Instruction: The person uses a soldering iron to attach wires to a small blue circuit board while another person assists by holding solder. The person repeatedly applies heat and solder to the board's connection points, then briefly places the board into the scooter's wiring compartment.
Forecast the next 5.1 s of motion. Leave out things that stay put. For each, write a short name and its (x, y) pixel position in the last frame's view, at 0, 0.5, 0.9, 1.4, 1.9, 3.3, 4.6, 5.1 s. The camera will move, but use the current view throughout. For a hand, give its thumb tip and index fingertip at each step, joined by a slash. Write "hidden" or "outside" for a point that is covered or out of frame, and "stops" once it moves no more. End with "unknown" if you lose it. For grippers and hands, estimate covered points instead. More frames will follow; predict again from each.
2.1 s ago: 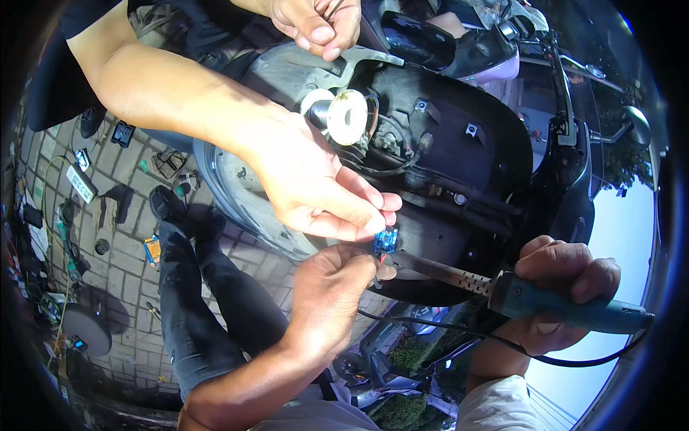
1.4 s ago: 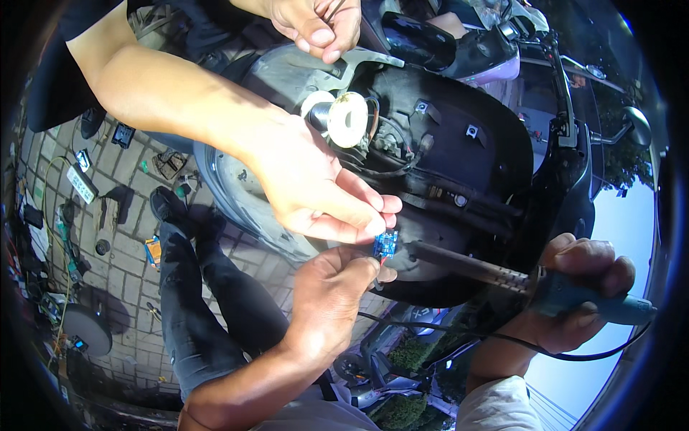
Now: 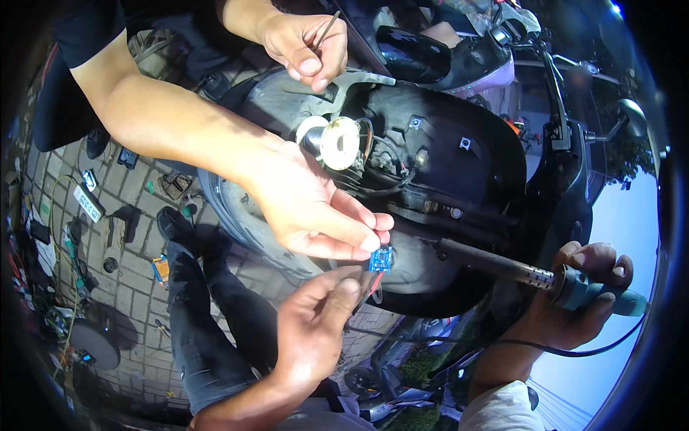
teal-handled soldering iron: (565, 287) (554, 305) (533, 297) (487, 310) (479, 273) (465, 260) (440, 239) (443, 233)
small blue circuit board with wires: (380, 260) (380, 260) (380, 260) (378, 251) (394, 299) (421, 290) (402, 271) (406, 279)
left hand: (355, 285)/(364, 274) outside/(412, 428) (319, 298)/(315, 280) (362, 272)/(367, 272) (370, 312)/(374, 304) (388, 305)/(388, 280) (380, 294)/(381, 288) (381, 287)/(383, 283)
right hand: (605, 317)/(614, 269) (589, 324)/(599, 290) (550, 339)/(564, 301) (494, 370)/(504, 330) (447, 335)/(488, 289) (422, 301)/(455, 286) (393, 290)/(435, 263) (396, 286)/(437, 250)

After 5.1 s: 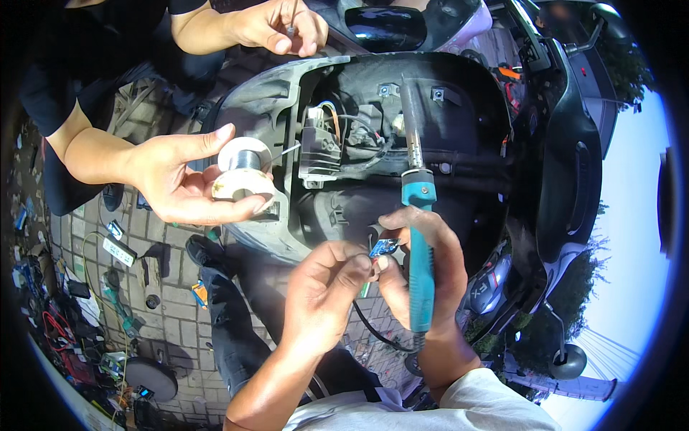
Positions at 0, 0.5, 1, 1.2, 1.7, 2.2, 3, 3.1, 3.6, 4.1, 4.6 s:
teal-handled soldering iron: (418, 192) (410, 186) (421, 178) (418, 176) (419, 176) (411, 177) (431, 186) (463, 199) (423, 227) (424, 224) (426, 215)
small blue circuit board with wires: (383, 248) (374, 247) (377, 233) (376, 229) (372, 230) (363, 227) (379, 225) (389, 231) (396, 243) (397, 243) (385, 239)
left hand: (365, 261)/(370, 258) (360, 262)/(355, 254) (351, 256)/(356, 252) (355, 259)/(357, 250) (366, 266)/(357, 253) (365, 266)/(355, 252) (361, 260)/(365, 250) (371, 260)/(373, 256) (382, 270)/(380, 264) (380, 271)/(379, 256) (363, 264)/(360, 265)
right hand: (384, 258)/(411, 212) (376, 264)/(404, 203) (380, 254)/(421, 187) (382, 252)/(422, 191) (387, 234)/(419, 206) (381, 231)/(410, 204) (399, 231)/(430, 208) (413, 242)/(451, 231) (388, 265)/(414, 267) (391, 264)/(417, 265) (388, 264)/(418, 254)

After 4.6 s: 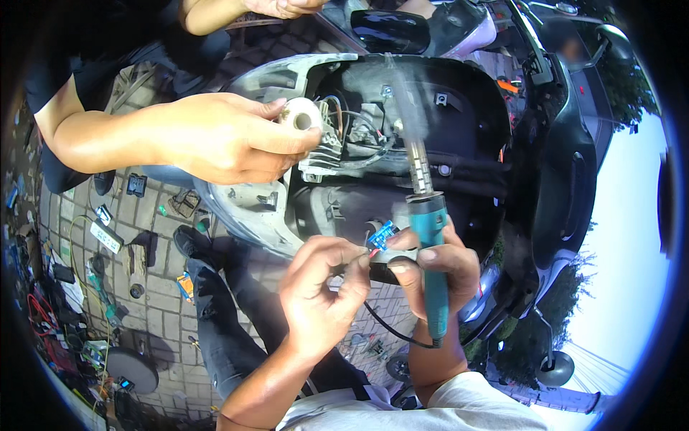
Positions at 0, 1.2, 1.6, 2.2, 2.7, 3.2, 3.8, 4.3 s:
teal-handled soldering iron: (427, 212) (420, 212) (600, 283) (579, 250) (572, 265) (562, 262) (515, 285) (480, 288)
small blue circuit board with wires: (383, 235) (378, 241) (355, 232) (371, 243) (367, 243) (362, 246) (362, 251) (364, 252)
left hand: (359, 259)/(357, 260) (363, 270)/(361, 263) (339, 256)/(344, 254) (352, 264)/(356, 257) (347, 261)/(353, 256) (349, 261)/(360, 236) (345, 266)/(362, 235) (344, 270)/(366, 235)
right hand: (387, 260)/(419, 250) (379, 263)/(408, 252) (562, 378)/(579, 310) (587, 344)/(590, 252) (578, 318)/(593, 245) (578, 317)/(590, 249) (529, 330)/(544, 268) (485, 316)/(504, 272)

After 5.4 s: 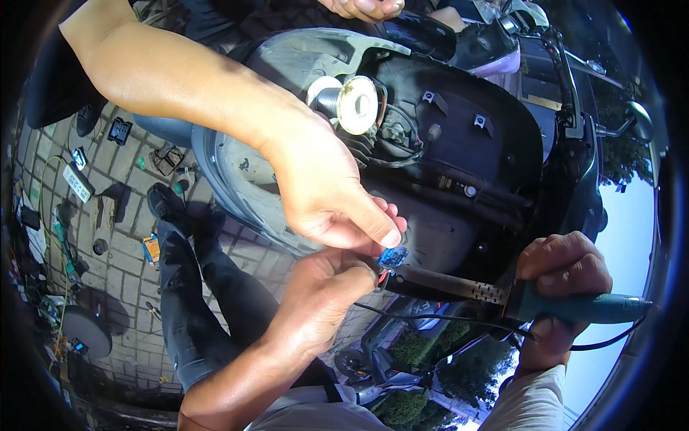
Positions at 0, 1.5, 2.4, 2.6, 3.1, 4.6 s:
teal-handled soldering iron: (522, 301) (519, 265) (517, 265) (518, 267) (521, 268) (519, 272)
left hand: (373, 274)/(395, 248) (372, 272)/(393, 241) (372, 270)/(392, 237) stops
right hand: (526, 332)/(544, 285) (546, 283)/(535, 232) (545, 282)/(533, 234) (545, 285)/(533, 236) (550, 290)/(536, 238) (541, 298)/(539, 250)

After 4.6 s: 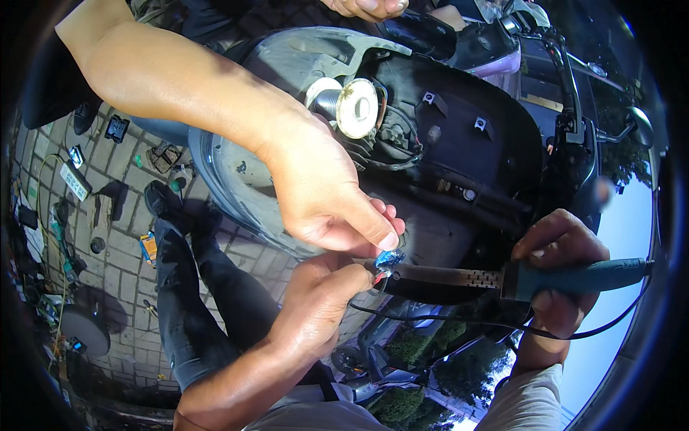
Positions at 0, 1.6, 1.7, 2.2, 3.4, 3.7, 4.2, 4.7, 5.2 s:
teal-handled soldering iron: (517, 280) (555, 272) (558, 272) (579, 260) (184, 324) (170, 305) (213, 238) (215, 221) (212, 219)
black power plug with cord: hidden hidden hidden hidden (162, 178) (162, 178) (162, 178) (180, 164) (174, 164)
left hand: (370, 274)/(388, 236) (370, 280)/(389, 241) (368, 280)/(386, 239) (300, 317)/(307, 306) (161, 337)/(166, 332) (149, 305)/(159, 306) (182, 185)/(179, 193) (195, 166)/(192, 174) (191, 167)/(190, 171)
right hand: (538, 306)/(538, 258) (586, 298)/(576, 242) (588, 296)/(577, 239) (610, 283)/(594, 229) (202, 326)/(186, 316) (183, 315)/(178, 292) (213, 254)/(220, 239) (213, 240)/(221, 224) (210, 234)/(219, 219)

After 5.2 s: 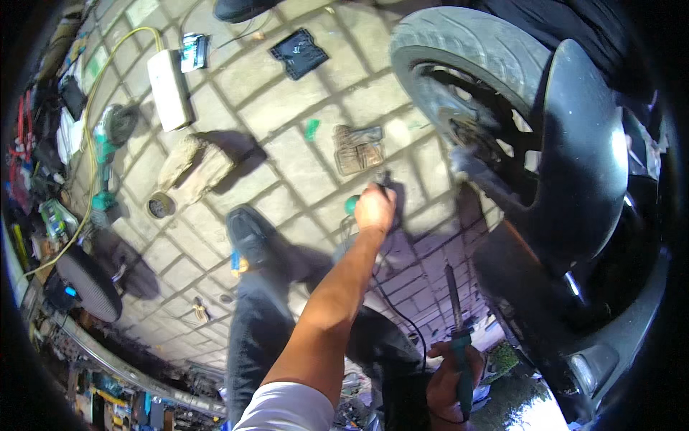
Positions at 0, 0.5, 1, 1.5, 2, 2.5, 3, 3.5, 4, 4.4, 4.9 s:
teal-handled soldering iron: (460, 338) (427, 366) (419, 326) (388, 328) (370, 334) (359, 334) (346, 339) (212, 284) (167, 237) (171, 232) (170, 231)
black power plug with cord: (383, 180) (116, 84) (148, 67) (155, 93) (166, 119) (169, 120) (179, 118) (189, 116) stops
left hand: (387, 190)/(377, 192) (132, 109)/(138, 106) (147, 69)/(146, 84) (157, 103)/(159, 101) (169, 116)/(162, 127) (174, 119)/(165, 132) (181, 120)/(180, 124) (99, 220)/(115, 217) (266, 356)/(271, 348) (264, 357)/(265, 346) (249, 355)/(250, 345)
right hand: (460, 369)/(469, 341) (422, 408)/(429, 372) (420, 353)/(416, 335) (395, 360)/(390, 336) (374, 376)/(378, 340) (366, 374)/(371, 336) (340, 375)/(346, 344) (224, 327)/(206, 296) (171, 257)/(166, 244) (178, 250)/(170, 239) (176, 248)/(168, 236)

